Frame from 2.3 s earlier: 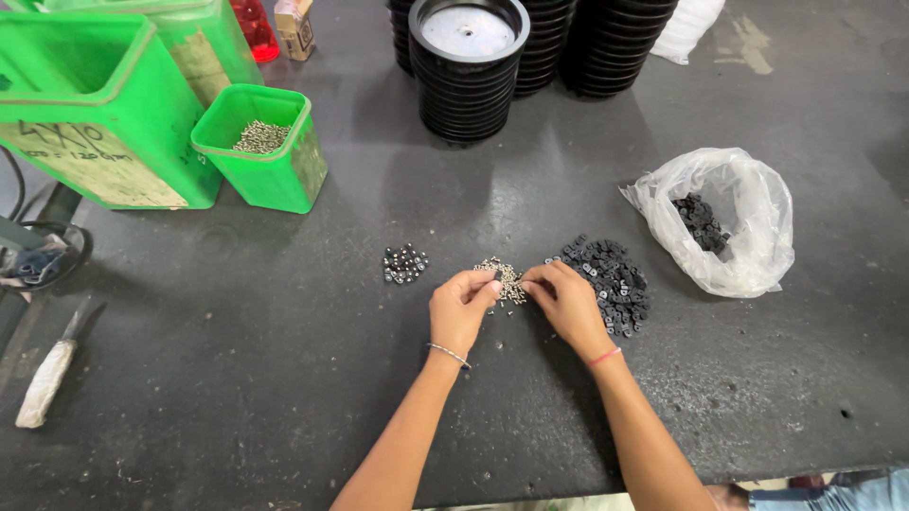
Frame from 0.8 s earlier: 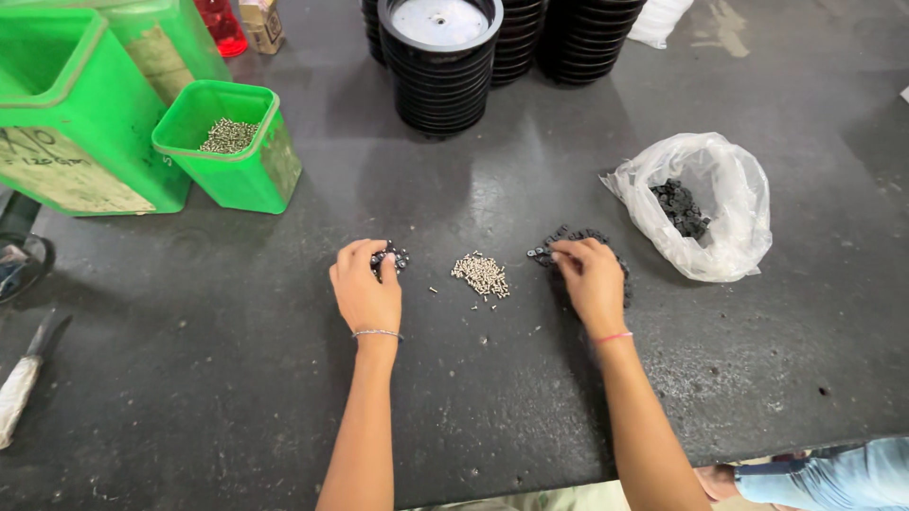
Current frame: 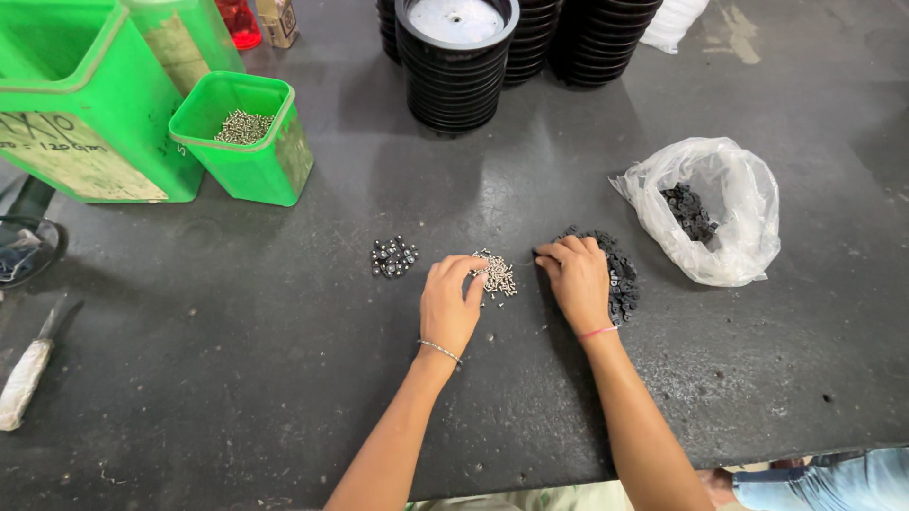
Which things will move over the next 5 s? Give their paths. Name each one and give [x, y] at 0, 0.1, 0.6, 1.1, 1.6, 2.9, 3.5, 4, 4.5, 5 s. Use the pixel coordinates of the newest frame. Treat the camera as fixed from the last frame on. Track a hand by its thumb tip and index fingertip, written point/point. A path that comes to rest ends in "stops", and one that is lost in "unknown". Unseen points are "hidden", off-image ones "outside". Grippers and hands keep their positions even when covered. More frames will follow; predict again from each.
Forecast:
small black plastic piece: [535, 254] [533, 253] [508, 266] [488, 269] [493, 275] [482, 265] [497, 274] [486, 270] hidden hidden
small black plastic piece: hidden hidden hidden hidden hidden hidden hidden hidden [547, 261] [512, 278]
left hand: [484, 277]/[482, 266] [488, 278]/[485, 263] [488, 274]/[483, 265] [482, 274]/[479, 263] [490, 279]/[487, 272] [482, 271]/[480, 261] [493, 282]/[491, 273] [480, 274]/[477, 266] [395, 257]/[394, 248] [494, 283]/[490, 265]
right hand: [539, 258]/[541, 250] [539, 254]/[538, 249] [517, 271]/[511, 259] [506, 272]/[510, 265] [503, 276]/[506, 270] [499, 288]/[497, 279] [506, 275]/[507, 268] [515, 270]/[510, 258] [553, 265]/[553, 252] [524, 282]/[523, 271]

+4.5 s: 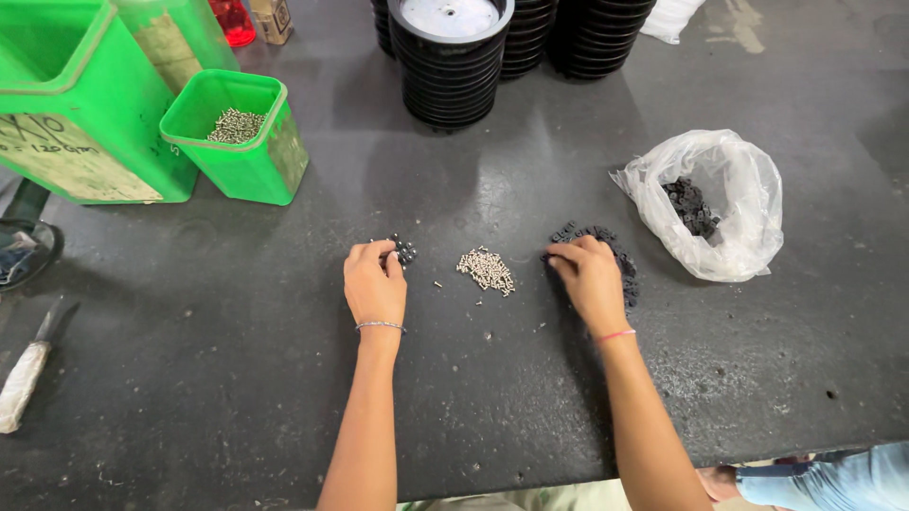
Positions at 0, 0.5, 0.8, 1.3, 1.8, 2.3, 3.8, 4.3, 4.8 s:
small black plastic piece: [545, 257] [510, 275] [492, 274] [486, 273] [496, 277] [505, 277] [493, 270] [501, 276] hidden
left hand: [392, 254]/[392, 246] [492, 280]/[488, 262] [488, 277]/[488, 269] [483, 277]/[484, 267] [492, 283]/[491, 272] [503, 285]/[503, 276] [491, 276]/[490, 268] [498, 283]/[498, 276] [412, 251]/[409, 246]
right hand: [552, 261]/[551, 248] [522, 279]/[521, 268] [523, 287]/[523, 275] [515, 291]/[516, 283] [506, 284]/[510, 274] [513, 279]/[510, 269] [506, 277]/[508, 270] [511, 278]/[510, 270] [568, 244]/[568, 230]

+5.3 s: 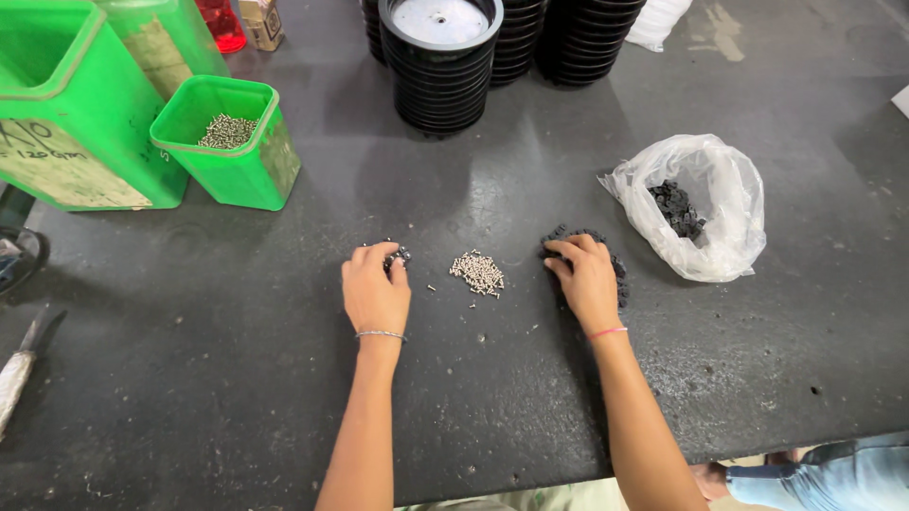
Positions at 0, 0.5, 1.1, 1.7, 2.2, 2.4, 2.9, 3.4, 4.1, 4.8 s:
small black plastic piece: hidden [535, 254] [479, 273] [481, 275] [487, 279] [491, 281] [495, 276] [470, 258] [461, 263] [489, 274]
left hand: [398, 262]/[393, 248] [454, 269]/[453, 258] [476, 281]/[475, 271] [479, 283]/[476, 272] [483, 286]/[480, 276] [485, 287]/[485, 277] [494, 286]/[493, 273] [466, 266]/[471, 257] [465, 269]/[467, 269] [485, 282]/[483, 272]
right hand: [548, 263]/[550, 245] [543, 258]/[542, 249] [508, 292]/[508, 277] [499, 285]/[501, 276] [496, 285]/[500, 277] [499, 284]/[500, 275] [505, 277]/[501, 269] [503, 291]/[502, 281] [506, 279]/[505, 271] [499, 280]/[501, 274]

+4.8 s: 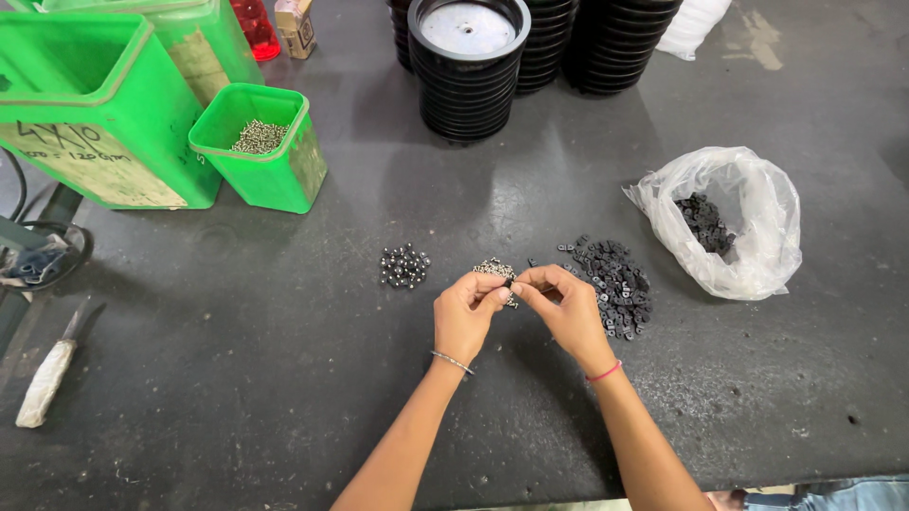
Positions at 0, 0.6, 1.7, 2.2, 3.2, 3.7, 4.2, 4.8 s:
small black plastic piece: hidden hidden [525, 276] [496, 281] [507, 289] [515, 283] [484, 266] [505, 283]
left hand: [504, 290]/[503, 280] [510, 294]/[509, 289] [503, 291]/[498, 271] [492, 282]/[493, 275] [503, 292]/[502, 284] [510, 291]/[511, 280] [487, 273]/[489, 265] [505, 290]/[501, 281]
right hand: [519, 288]/[521, 282] [522, 291]/[517, 280] [534, 279]/[534, 271] [520, 311]/[519, 298] [517, 294]/[520, 285] [524, 285]/[521, 276] [522, 302]/[522, 291] [515, 290]/[518, 282]

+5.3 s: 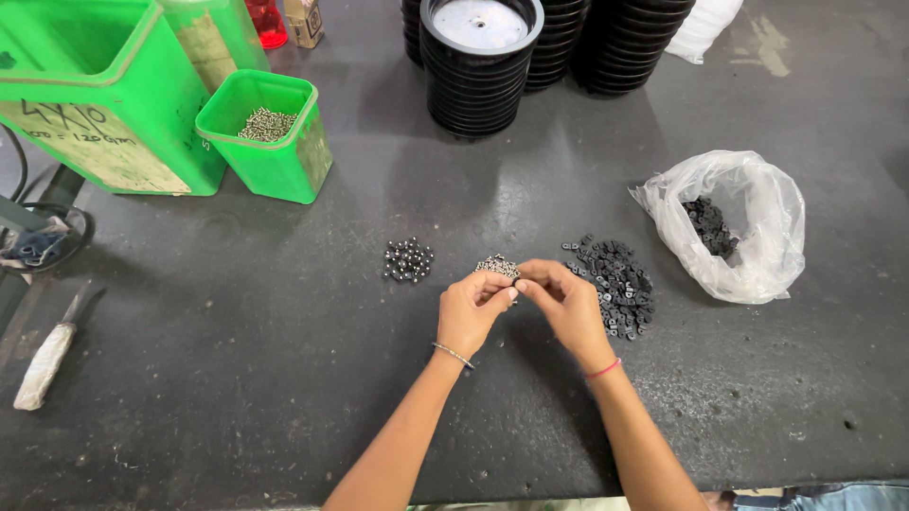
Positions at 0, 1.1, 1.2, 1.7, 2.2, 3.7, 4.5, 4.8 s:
small black plastic piece: hidden [562, 273] [559, 275] [552, 282] [506, 277] [507, 282] [517, 281] [486, 266]
left hand: [512, 292]/[511, 283] [442, 259]/[439, 250] [452, 263]/[448, 254] [485, 276]/[482, 267] [501, 281]/[498, 274] [503, 287]/[500, 278] [515, 288]/[516, 277] [490, 271]/[485, 267]
right hand: [524, 285]/[524, 275] [568, 280]/[566, 264] [565, 280]/[564, 267] [557, 284]/[560, 276] [534, 290]/[534, 276] [516, 288]/[520, 280] [528, 280]/[524, 273] [545, 280]/[546, 268]

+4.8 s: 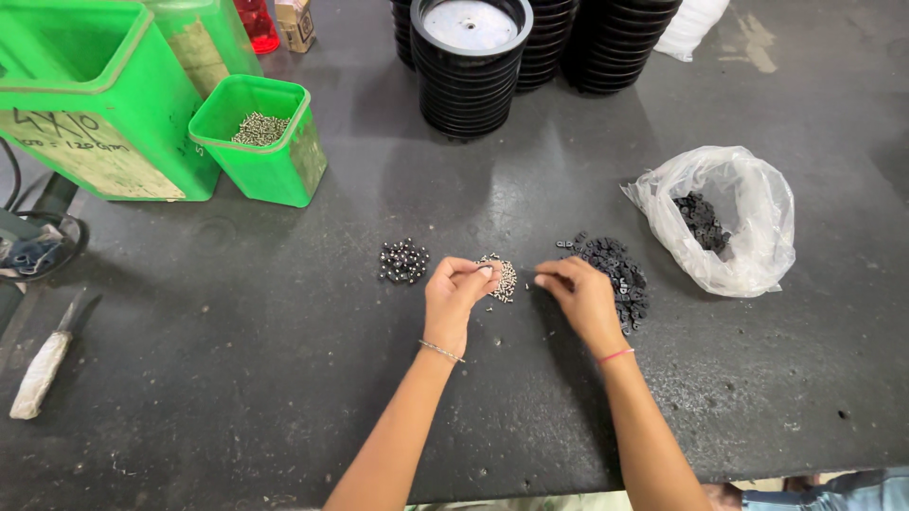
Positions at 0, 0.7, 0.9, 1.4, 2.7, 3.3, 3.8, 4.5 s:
small black plastic piece: [481, 265] [501, 274] [506, 276] [509, 283] [521, 289] [508, 280] hidden hidden
left hand: [485, 271]/[481, 267] [501, 282]/[496, 271] [504, 284]/[501, 277] [505, 289]/[504, 280] [517, 295]/[516, 288] [503, 284]/[502, 277] [432, 265]/[429, 247] [501, 291]/[497, 284]
right hand: [541, 278]/[541, 266] [527, 280]/[527, 273] [521, 282]/[519, 274] [519, 286]/[515, 273] [526, 288]/[527, 283] [530, 282]/[529, 266] [545, 297]/[553, 290] [521, 302]/[520, 290]

